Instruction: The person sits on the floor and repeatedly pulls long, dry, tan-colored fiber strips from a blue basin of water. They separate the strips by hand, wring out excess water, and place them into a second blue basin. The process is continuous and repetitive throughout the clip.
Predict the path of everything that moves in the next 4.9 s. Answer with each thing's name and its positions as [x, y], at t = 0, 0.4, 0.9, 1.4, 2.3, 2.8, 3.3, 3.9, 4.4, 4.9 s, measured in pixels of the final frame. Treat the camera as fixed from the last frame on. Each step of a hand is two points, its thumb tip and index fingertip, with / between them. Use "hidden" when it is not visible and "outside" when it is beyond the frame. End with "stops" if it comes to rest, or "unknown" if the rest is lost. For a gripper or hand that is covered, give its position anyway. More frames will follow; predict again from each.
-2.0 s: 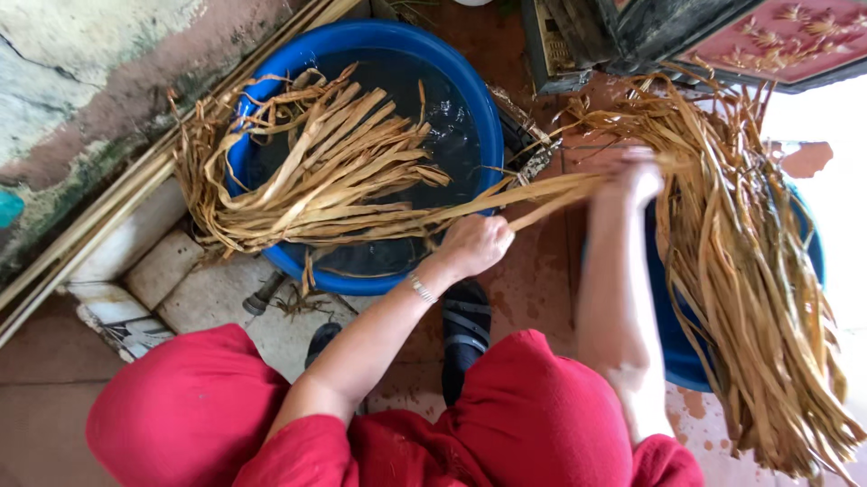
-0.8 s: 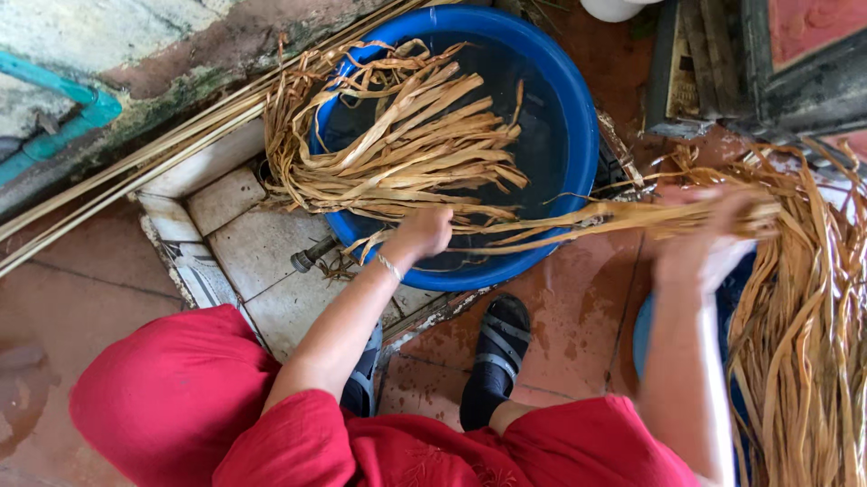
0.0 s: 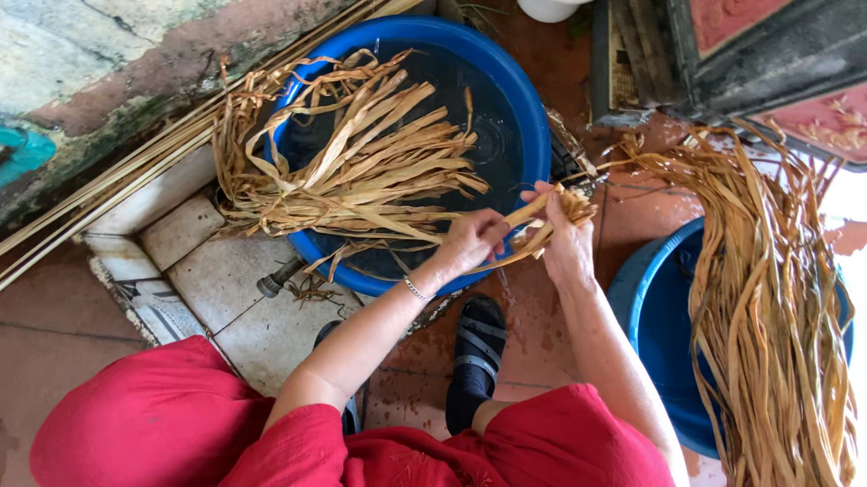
bundle of tan fiber strips: [535, 223] [564, 240] [549, 236] [584, 231] [636, 215] [580, 233] [563, 242] [577, 234] [558, 225] [573, 209]
left hand: [505, 226]/[506, 230] [566, 219]/[565, 230] [605, 244]/[582, 257] [584, 275]/[566, 277] [448, 269]/[444, 271] [446, 221]/[451, 214] [472, 188]/[467, 195] [577, 214]/[571, 215] [596, 216]/[579, 226] [575, 242]/[559, 248]
right hand: [552, 197]/[539, 191] [578, 204]/[560, 199] [653, 218]/[643, 216] [714, 215]/[716, 214] [826, 209]/[821, 215] [637, 199]/[619, 205] [597, 200]/[591, 199] [611, 195]/[594, 186] [614, 193]/[605, 194] [630, 181]/[620, 183]

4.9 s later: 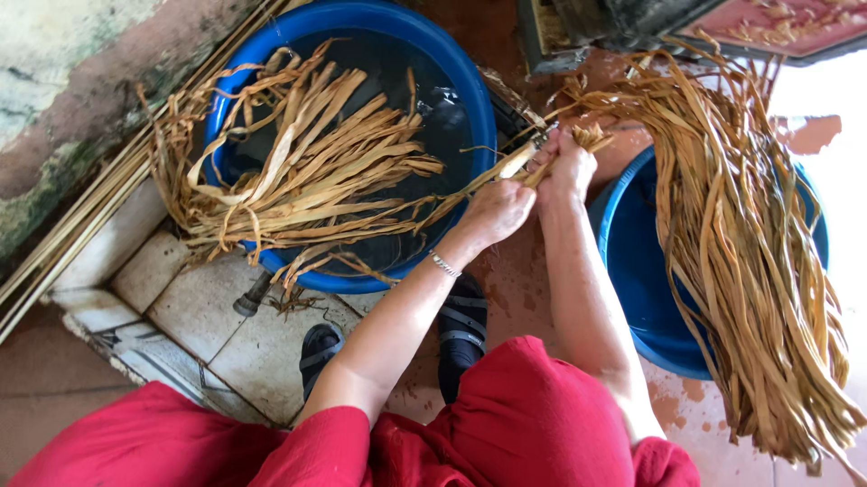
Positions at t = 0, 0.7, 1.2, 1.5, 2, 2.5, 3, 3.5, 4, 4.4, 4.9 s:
bundle of tan fiber strips: [522, 169] [558, 166] [555, 151] [460, 189] [481, 207] [485, 176] [529, 191] [556, 174] [490, 204] [513, 192] [491, 208]
left hand: [531, 202]/[517, 211] [463, 254]/[456, 264] [384, 250]/[384, 252] [371, 208]/[371, 205] [434, 174]/[436, 174] [530, 175]/[527, 178] [514, 222]/[499, 232] [428, 257]/[424, 272] [374, 220]/[375, 224] [387, 197]/[386, 199] [396, 176]/[401, 177]
right hand: [571, 129]/[561, 133] [691, 110]/[679, 108] [713, 85]/[691, 85] [483, 169]/[476, 173] [487, 163]/[491, 157] [548, 148]/[543, 148] [621, 133]/[607, 139] [704, 126]/[691, 125] [523, 152]/[520, 153] [576, 139]/[577, 140] [514, 145]/[504, 143]

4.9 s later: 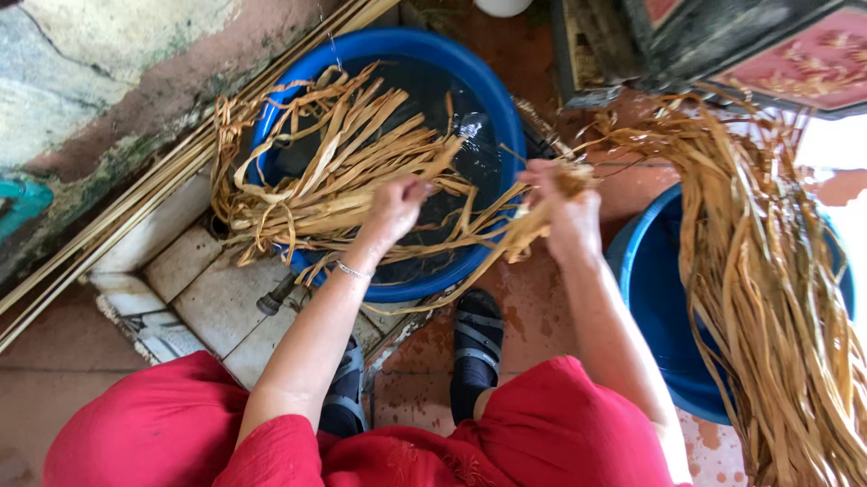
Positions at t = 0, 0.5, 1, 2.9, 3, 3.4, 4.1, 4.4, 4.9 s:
bundle of tan fiber strips: [522, 227] [547, 221] [574, 202] [548, 104] [537, 115] [424, 208] [470, 184] [552, 165] outside
left hand: [431, 190]/[435, 191] [556, 186]/[555, 177] [564, 204]/[560, 206] [456, 201]/[456, 196] [426, 202]/[424, 195] [390, 249]/[382, 244] [384, 235]/[373, 235] [405, 211]/[394, 202] [648, 138]/[694, 103]
right hand: [550, 168]/[539, 166] [571, 172]/[561, 164] [617, 156]/[603, 163] unknown

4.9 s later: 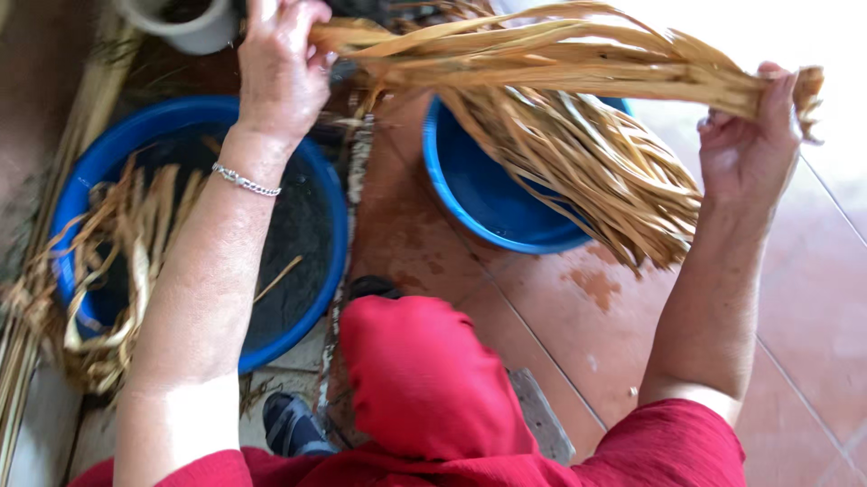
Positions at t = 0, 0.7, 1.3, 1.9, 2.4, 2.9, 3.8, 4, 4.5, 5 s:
bundle of tan fiber strips: [555, 57] [579, 147] hidden hidden hidden hidden hidden hidden hidden hidden
thin bunch of tan fiber strips: hidden hidden hidden [272, 303] [260, 286] [233, 184] [306, 189] [323, 195] [342, 195] [279, 265]
left hand: [322, 62]/[313, 15] [231, 234]/[228, 211] [138, 271]/[136, 262] [266, 294]/[275, 292] [297, 251]/[299, 245] [247, 156]/[269, 175] [265, 216]/[274, 241] [269, 232]/[273, 258] [245, 289]/[245, 307] [196, 299]/[203, 302]
right hand: [771, 88]/[752, 87] [704, 230]/[720, 225] [550, 179]/[546, 179] [329, 183]/[325, 172] [305, 234]/[289, 212] [235, 137]/[225, 158] [380, 60]/[365, 56] [425, 63]/[406, 55] [469, 42]/[460, 45] [293, 211]/[289, 213]

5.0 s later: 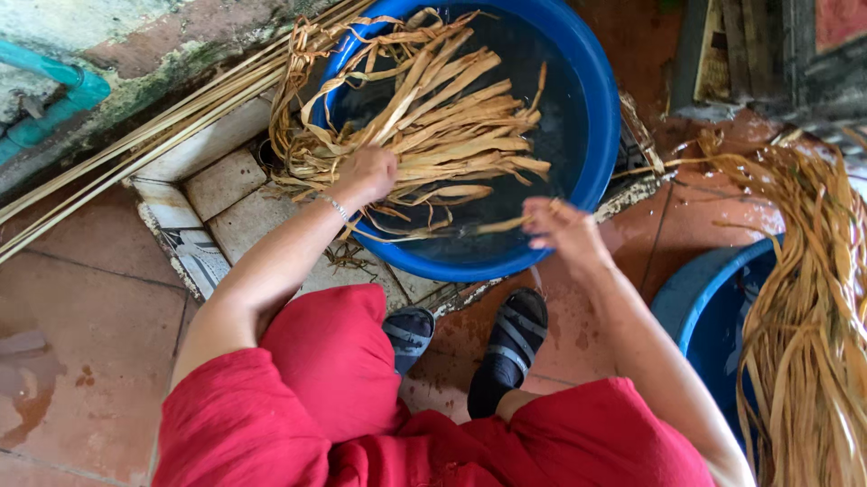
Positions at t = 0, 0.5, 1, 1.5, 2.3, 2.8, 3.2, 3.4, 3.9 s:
thin bunch of tan fiber strips: [481, 230] [480, 254] [488, 279] [517, 256] [525, 247] [536, 242] [540, 247] [534, 243] [526, 243]
left hand: [389, 175]/[387, 179] [417, 128]/[416, 118] [447, 163]/[454, 161] [486, 237]/[498, 228] [474, 240]/[487, 220] [560, 179]/[552, 196] [574, 188]/[567, 217] [579, 195]/[565, 220] [580, 214]/[558, 225]
right hand: [542, 208]/[533, 202] [594, 190]/[571, 202] [564, 185]/[546, 195] [570, 171]/[549, 172] [559, 169]/[551, 166] [576, 168]/[551, 158] [621, 167]/[598, 178] [637, 155]/[623, 162] [655, 151]/[642, 159]

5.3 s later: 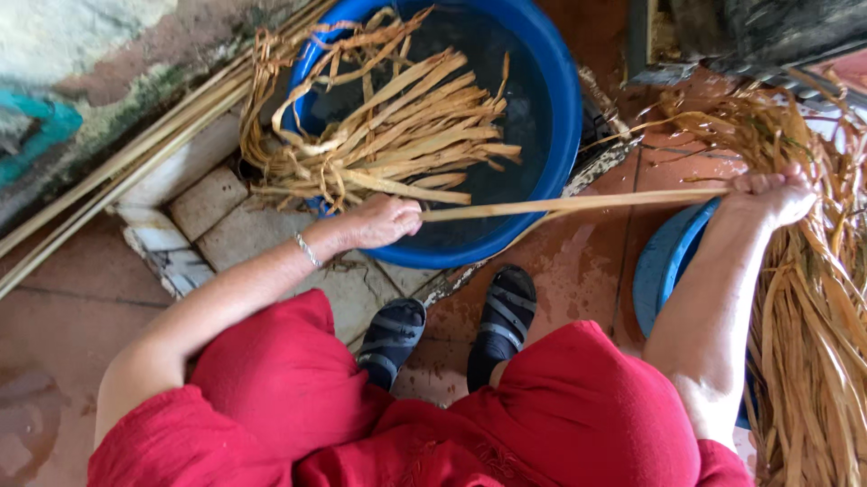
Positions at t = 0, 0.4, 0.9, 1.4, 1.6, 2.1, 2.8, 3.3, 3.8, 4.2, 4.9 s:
thin bunch of tan fiber strips: [562, 206] [504, 195] [498, 229] [510, 224] [508, 207] [535, 197] [580, 191] [587, 194] [503, 213] [517, 226] [519, 197]
left hand: [415, 221]/[408, 233] [400, 215]/[392, 218] [436, 176]/[443, 175] [524, 171]/[521, 168] [548, 163]/[541, 172] [556, 171]/[540, 197] [509, 214]/[492, 222] [420, 222]/[408, 233] [402, 192]/[410, 180] [433, 161]/[441, 157] [494, 177]/[495, 152]
right hand: [803, 163]/[803, 162] [602, 127]/[579, 137] [549, 163]/[548, 166] [560, 150]/[550, 141] [575, 141]/[559, 126] [639, 131]/[633, 138] [754, 147]/[755, 153] [823, 152]/[813, 162] [520, 170]/[502, 169] [529, 167]/[523, 166] [556, 144]/[557, 148]

